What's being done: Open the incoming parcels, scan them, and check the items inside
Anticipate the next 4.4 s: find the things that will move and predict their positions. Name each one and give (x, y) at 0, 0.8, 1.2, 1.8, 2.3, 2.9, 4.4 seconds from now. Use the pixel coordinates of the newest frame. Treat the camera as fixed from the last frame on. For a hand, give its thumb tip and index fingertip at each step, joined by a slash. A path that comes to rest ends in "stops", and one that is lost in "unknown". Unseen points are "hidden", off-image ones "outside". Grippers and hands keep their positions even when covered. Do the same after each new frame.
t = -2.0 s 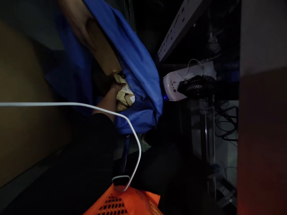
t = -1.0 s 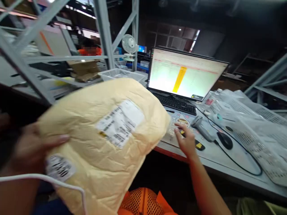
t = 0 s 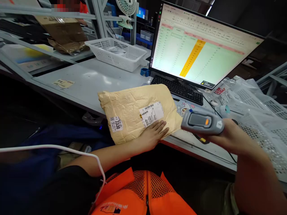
yellow padded mailer: (137, 113) (136, 118) (108, 107) (109, 110) (111, 109) (103, 83) (118, 122)
grey barcode scanner: (203, 122) (200, 113) (203, 115) (207, 119) stops
black and yellow utility knife: (202, 139) (202, 139) (202, 139) (202, 139) (205, 134) (215, 119) (213, 150)
left hand: (160, 140)/(168, 129) (150, 131)/(153, 113) (133, 117)/(129, 101) (134, 116)/(130, 100) (131, 130)/(132, 113) (100, 55)/(93, 58) (137, 74)/(132, 81)
right hand: (200, 132)/(201, 132) (200, 118)/(201, 116) (201, 112)/(204, 106) (189, 100)/(190, 96) unknown

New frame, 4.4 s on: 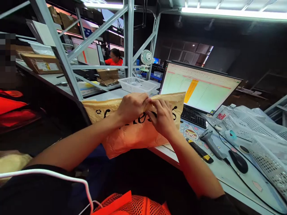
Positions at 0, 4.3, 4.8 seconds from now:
yellow padded mailer: (135, 125) hidden outside

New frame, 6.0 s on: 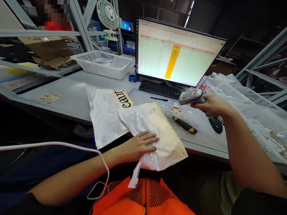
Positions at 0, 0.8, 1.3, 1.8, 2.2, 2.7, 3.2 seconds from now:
grey barcode scanner: (193, 97) (183, 107) (188, 111) (188, 111) (204, 99) (231, 97) (199, 105)
white and cream plastic beauty bag: (109, 113) (98, 110) (102, 116) (121, 47) (176, 134) (191, 126) (173, 144)
left hand: (147, 151)/(154, 151) (117, 123)/(115, 109) (101, 98)/(99, 100) (99, 58)/(92, 46) (149, 111)/(144, 107) (150, 123)/(149, 130) (146, 133)/(151, 137)
right hand: (191, 106)/(194, 106) (185, 111)/(186, 112) (188, 115)/(190, 111) (188, 115)/(190, 113) (201, 106)/(203, 108) (224, 101)/(227, 105) (196, 111)/(203, 114)

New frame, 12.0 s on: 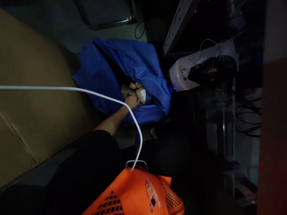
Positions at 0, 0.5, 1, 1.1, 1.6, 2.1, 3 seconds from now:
small taped cardboard box: hidden hidden (112, 95) (111, 93) hidden hidden outside
left hand: (141, 97)/(139, 95) (125, 102)/(129, 98) (110, 96)/(106, 95) (106, 93)/(102, 94) unknown

